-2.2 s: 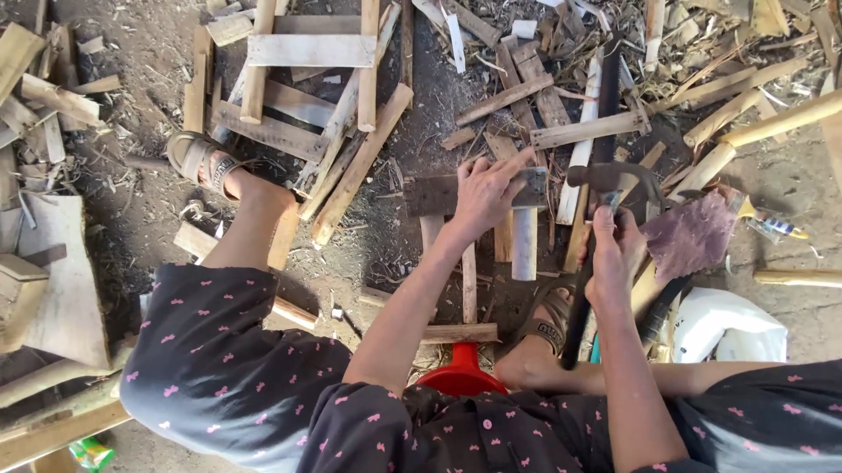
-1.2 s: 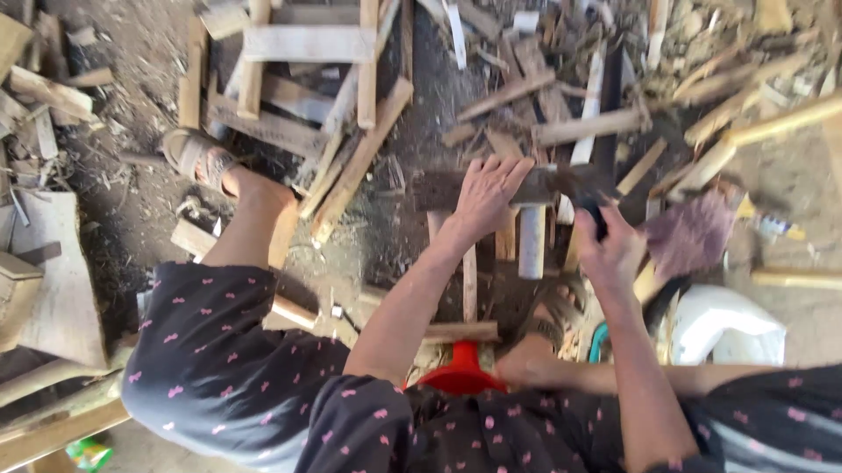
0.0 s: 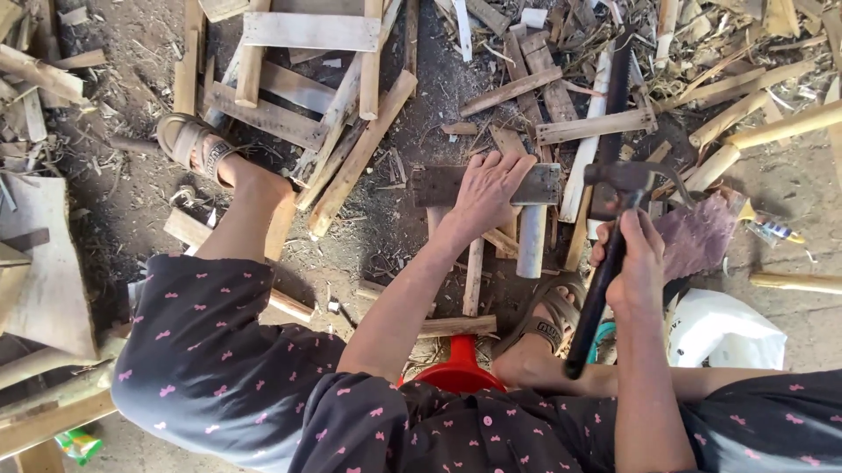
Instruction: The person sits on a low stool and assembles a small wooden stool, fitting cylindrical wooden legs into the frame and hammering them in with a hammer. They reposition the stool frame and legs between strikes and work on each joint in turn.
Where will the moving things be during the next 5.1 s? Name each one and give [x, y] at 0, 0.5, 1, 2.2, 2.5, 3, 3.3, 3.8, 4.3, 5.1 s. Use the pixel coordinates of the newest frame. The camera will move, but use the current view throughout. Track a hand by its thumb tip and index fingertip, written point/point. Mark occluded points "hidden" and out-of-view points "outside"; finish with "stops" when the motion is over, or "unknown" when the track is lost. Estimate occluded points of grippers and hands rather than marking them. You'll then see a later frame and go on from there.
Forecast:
claw hammer with dark handle: [612, 243] [524, 244] [506, 237] [613, 229] [602, 254] [599, 270] stops
small wooden stool frame with dark slat: [484, 197] [485, 199] [483, 204] [485, 198] [488, 197] [486, 202] [486, 202] [488, 199] [487, 185] [476, 169]
left hand: [515, 205]/[529, 165] [509, 179]/[512, 174] [510, 179]/[510, 179] [506, 207]/[515, 171] [515, 205]/[523, 167] [512, 221]/[538, 187] [474, 261]/[492, 250] [464, 214]/[477, 221] [480, 213]/[481, 204] [503, 203]/[494, 186]
right hand: [625, 212]/[614, 218] [518, 255]/[522, 240] [507, 241]/[507, 230] [609, 225]/[614, 230] [574, 246]/[604, 235] [550, 233]/[533, 232] [547, 218]/[537, 209] [525, 226]/[531, 213] [524, 210]/[533, 198] [512, 195]/[519, 185]

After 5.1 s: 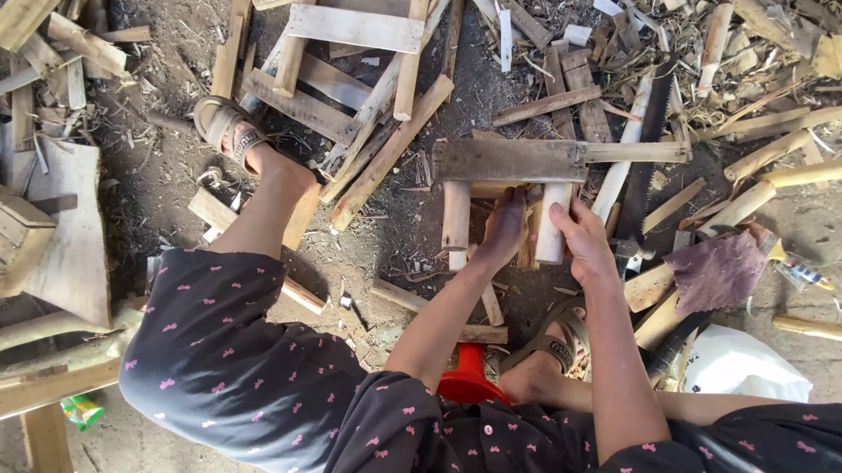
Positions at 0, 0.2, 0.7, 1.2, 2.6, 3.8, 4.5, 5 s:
claw hammer with dark handle: [624, 273] [624, 273] [624, 273] [624, 273] [623, 297] [683, 286] [684, 289] [693, 292]
small wooden stool frame with dark slat: [509, 175] [500, 184] [497, 196] [502, 199] [531, 218] [553, 222] stops
left hand: [530, 213]/[523, 195] [531, 213]/[526, 194] [534, 211]/[524, 198] [571, 177]/[558, 201] [591, 205]/[587, 225] [612, 228]/[591, 257] [613, 228]/[593, 250] [608, 226]/[593, 245]
right hand: [546, 204]/[553, 195] [536, 216]/[546, 202] [534, 218]/[548, 204] [539, 230]/[559, 198] [604, 309]/[628, 303] [684, 322]/[672, 335] [685, 322]/[667, 339] [695, 326]/[671, 337]

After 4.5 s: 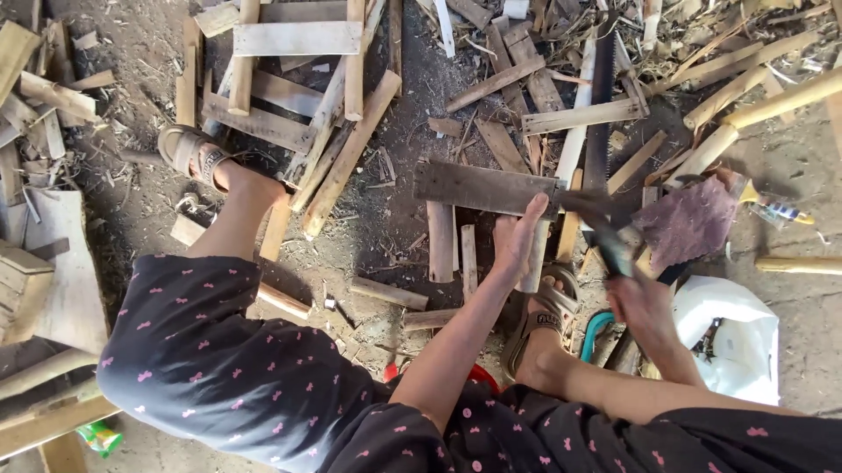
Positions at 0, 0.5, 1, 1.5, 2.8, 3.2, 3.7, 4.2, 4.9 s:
claw hammer with dark handle: [610, 247] [613, 249] [601, 221] [605, 211] [643, 219] [660, 252] [649, 252] [656, 264] [638, 262]
small wooden stool frame with dark slat: [487, 202] [486, 201] [481, 200] [482, 201] [488, 194] [490, 194] [492, 191] [490, 193] [490, 181]
left hand: [548, 198]/[536, 222] [539, 197]/[534, 218] [531, 199]/[531, 226] [527, 200]/[539, 202] [535, 198]/[540, 194] [536, 198]/[539, 206] [539, 197]/[535, 221] [540, 197]/[535, 225] [532, 188]/[529, 196]
right hand: [625, 280]/[613, 299] [627, 282]/[613, 296] [632, 255]/[627, 265] [634, 238]/[646, 246] [664, 252]/[673, 276] [663, 284]/[652, 305] [651, 279]/[632, 286] [650, 289]/[646, 296] [642, 288]/[621, 302]

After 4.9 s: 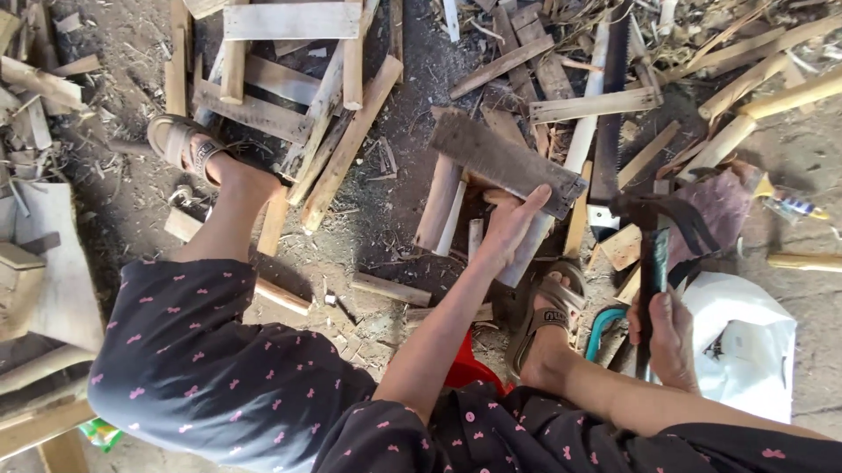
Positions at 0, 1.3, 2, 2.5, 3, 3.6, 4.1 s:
claw hammer with dark handle: [654, 263] [672, 254] [666, 270] [699, 269] [706, 275] [663, 243] [630, 264]
small wooden stool frame with dark slat: [500, 177] [521, 184] [524, 184] [526, 190] [529, 187] [515, 191] [432, 181]
left hand: [546, 187]/[540, 192] [578, 204]/[570, 203] [577, 203]/[569, 204] [577, 204]/[571, 202] [581, 207]/[574, 200] [553, 216]/[548, 224] [451, 190]/[480, 209]
right hand: [661, 294]/[636, 306] [691, 287]/[690, 326] [678, 300]/[663, 317] [704, 301]/[684, 325] [701, 305]/[665, 318] [651, 274]/[664, 280] [632, 248]/[649, 234]

